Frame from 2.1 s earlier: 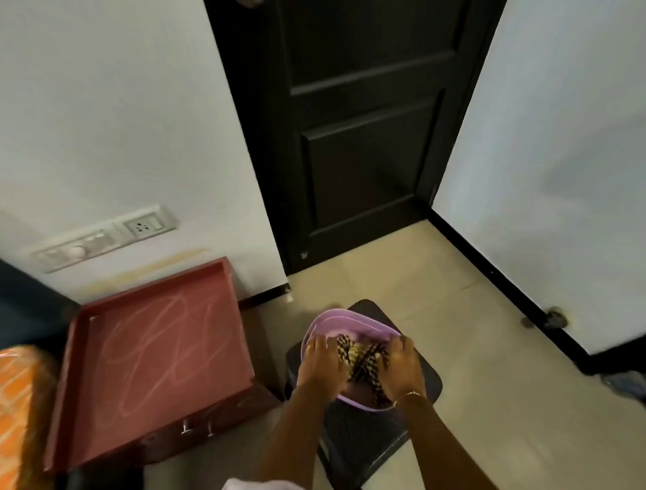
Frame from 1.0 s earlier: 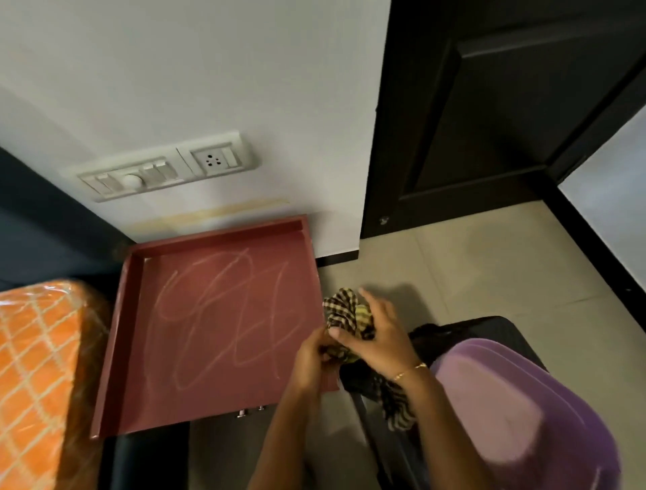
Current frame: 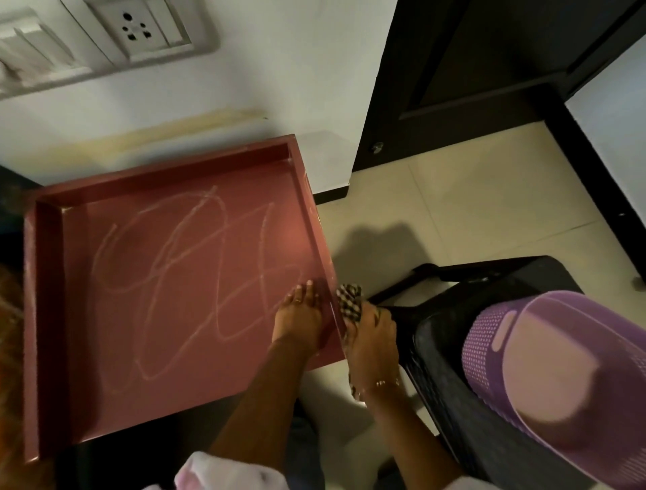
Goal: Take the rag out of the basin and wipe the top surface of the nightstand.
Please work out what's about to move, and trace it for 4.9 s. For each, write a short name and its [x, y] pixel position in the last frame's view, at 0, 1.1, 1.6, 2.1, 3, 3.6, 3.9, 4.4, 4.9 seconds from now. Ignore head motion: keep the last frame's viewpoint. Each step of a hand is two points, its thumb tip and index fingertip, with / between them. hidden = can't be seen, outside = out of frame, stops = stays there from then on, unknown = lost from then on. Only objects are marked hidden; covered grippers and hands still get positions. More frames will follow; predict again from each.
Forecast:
yellow and black checkered rag: [350, 308] [360, 284] [367, 293] [359, 273] [342, 215] [338, 210] [340, 187] [341, 187] [336, 174]
left hand: [325, 328]/[317, 279] [313, 307]/[323, 286] [298, 267]/[300, 249] [286, 284]/[288, 218] [285, 271]/[285, 212] [296, 266]/[290, 215] [291, 219]/[277, 177] [286, 223]/[272, 179] [284, 217]/[273, 180]
right hand: [345, 316]/[359, 299] [345, 291]/[341, 281] [345, 301]/[340, 288] [340, 287]/[335, 275] [323, 232]/[322, 221] [321, 231]/[320, 219] [320, 196]/[312, 187] [312, 203]/[309, 185] [308, 193]/[306, 178]

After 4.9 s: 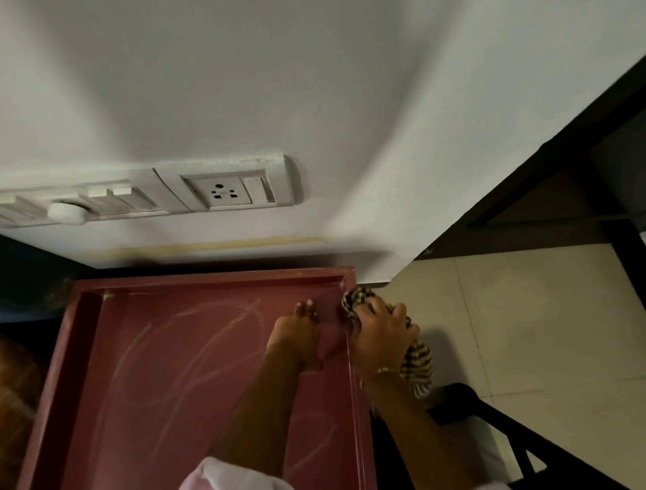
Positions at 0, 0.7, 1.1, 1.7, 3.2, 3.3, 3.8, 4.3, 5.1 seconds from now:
yellow and black checkered rag: [392, 323] [373, 292] [346, 301] [339, 308] [216, 295] [234, 298] [176, 297] [144, 298] [134, 309]
left hand: [325, 355]/[321, 304] [321, 347]/[317, 310] [248, 306]/[243, 260] [247, 309]/[245, 257] [183, 304]/[174, 254] [182, 308]/[173, 254] [133, 298]/[121, 253] [124, 314]/[106, 264] [62, 366]/[65, 333]
right hand: [356, 335]/[358, 320] [345, 279]/[353, 259] [321, 290]/[340, 261] [299, 287]/[319, 256] [188, 308]/[198, 261] [219, 307]/[223, 260] [149, 309]/[160, 261] [129, 303]/[135, 263] [106, 307]/[119, 267]

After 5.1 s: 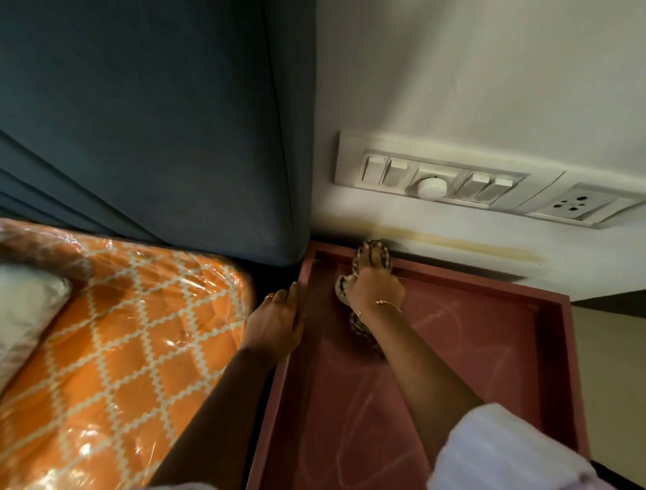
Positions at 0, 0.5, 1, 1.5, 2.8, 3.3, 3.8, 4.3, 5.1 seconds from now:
yellow and black checkered rag: [363, 281] [310, 302] [306, 323] [301, 359] [292, 418] [284, 447] outside outside [513, 370]
left hand: [300, 315]/[295, 285] [290, 323]/[282, 311] [278, 339]/[273, 325] [260, 389]/[256, 344] outside/[253, 411] outside/[249, 416] outside/[249, 421] outside/[272, 424] [443, 360]/[434, 306]
right hand: [341, 273]/[352, 238] [304, 314]/[290, 271] [304, 335]/[284, 295] [298, 368]/[274, 330] [288, 416]/[260, 381] [279, 446]/[257, 400] outside/[235, 472] outside/[308, 479] [498, 337]/[524, 328]

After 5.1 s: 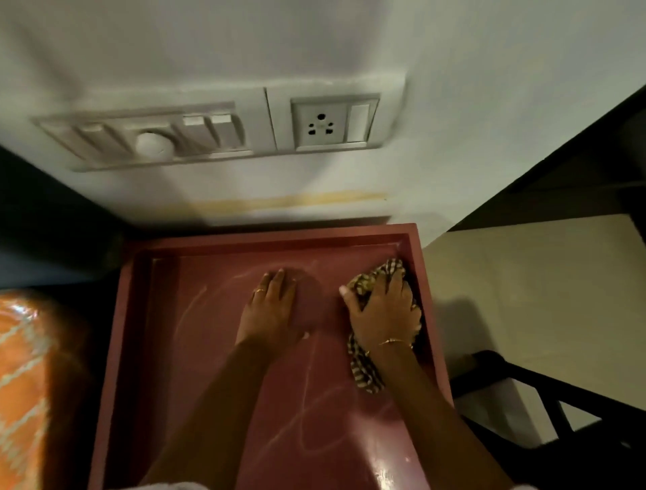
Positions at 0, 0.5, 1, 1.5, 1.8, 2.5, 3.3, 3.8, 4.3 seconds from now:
yellow and black checkered rag: [376, 313] [351, 317] [352, 302] [336, 303] [351, 306] [300, 304] [306, 302] [302, 297] [272, 307]
left hand: [309, 324]/[293, 272] [313, 327]/[294, 265] [310, 328]/[298, 261] [303, 326]/[286, 261] [260, 341]/[243, 285] [245, 377]/[234, 276] [206, 347]/[184, 291] [184, 352]/[150, 295] [176, 347]/[151, 295]
right hand: [353, 285]/[383, 268] [318, 350]/[336, 302] [318, 301]/[329, 269] [310, 299]/[307, 265] [327, 291]/[337, 263] [259, 304]/[252, 276] [267, 302]/[257, 274] [268, 300]/[257, 274] [234, 306]/[221, 281]

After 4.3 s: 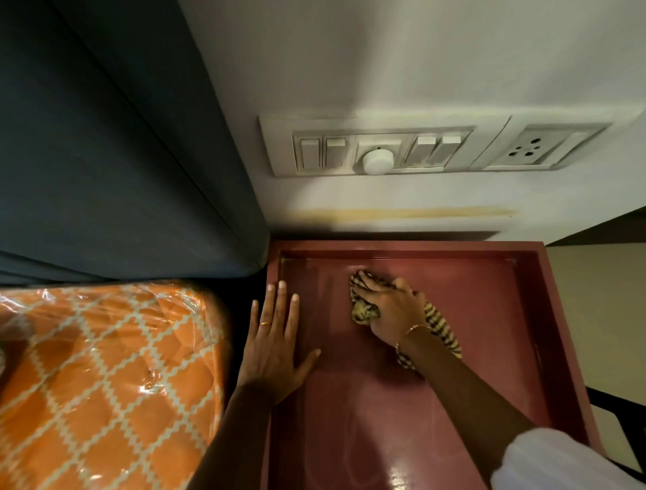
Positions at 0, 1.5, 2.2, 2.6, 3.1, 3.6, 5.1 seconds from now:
yellow and black checkered rag: [402, 315] [373, 309] [373, 340] [428, 311] [501, 331] [503, 343] [445, 329]
left hand: [317, 347]/[291, 295] [292, 348]/[287, 294] [293, 346]/[286, 293] [300, 352]/[291, 297] [436, 361]/[410, 301] [474, 368]/[453, 309] [373, 331]/[346, 287]
right hand: [363, 311]/[346, 286] [328, 309]/[309, 266] [313, 359]/[301, 321] [385, 314]/[374, 270] [468, 319]/[482, 273] [482, 314]/[520, 277] [408, 330]/[390, 320]

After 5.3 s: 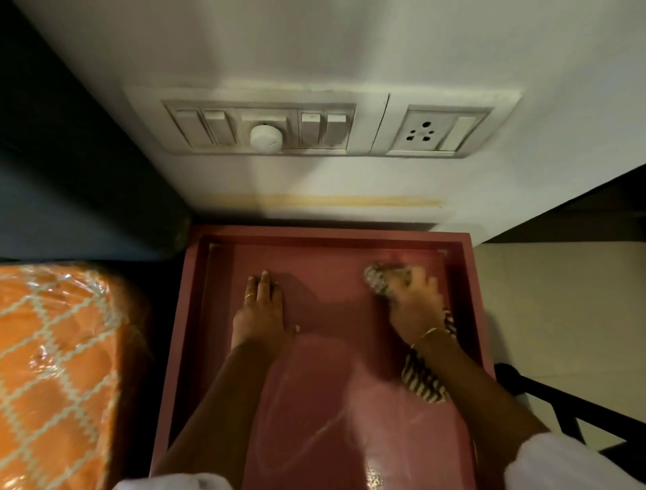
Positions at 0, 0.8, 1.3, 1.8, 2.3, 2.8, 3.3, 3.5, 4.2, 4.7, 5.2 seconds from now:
yellow and black checkered rag: [416, 328] [346, 318] [316, 318] [307, 337] [303, 368] [322, 378] [361, 393] [362, 367] [433, 428] [445, 440] [436, 468]
left hand: [299, 317]/[277, 273] [221, 314]/[215, 284] [202, 353]/[179, 313] [190, 345]/[178, 311] [190, 343]/[177, 309] [204, 352]/[187, 313] [221, 362]/[213, 323] [233, 371]/[225, 329] [359, 400]/[347, 347] [405, 421]/[385, 346] [419, 433]/[404, 360]
right hand: [397, 300]/[390, 284] [319, 274]/[313, 254] [269, 297]/[249, 270] [249, 349]/[229, 337] [236, 360]/[228, 356] [264, 356]/[251, 347] [314, 359]/[294, 341] [310, 343]/[294, 321] [387, 386]/[372, 362] [436, 393]/[430, 378] [454, 389]/[448, 360]

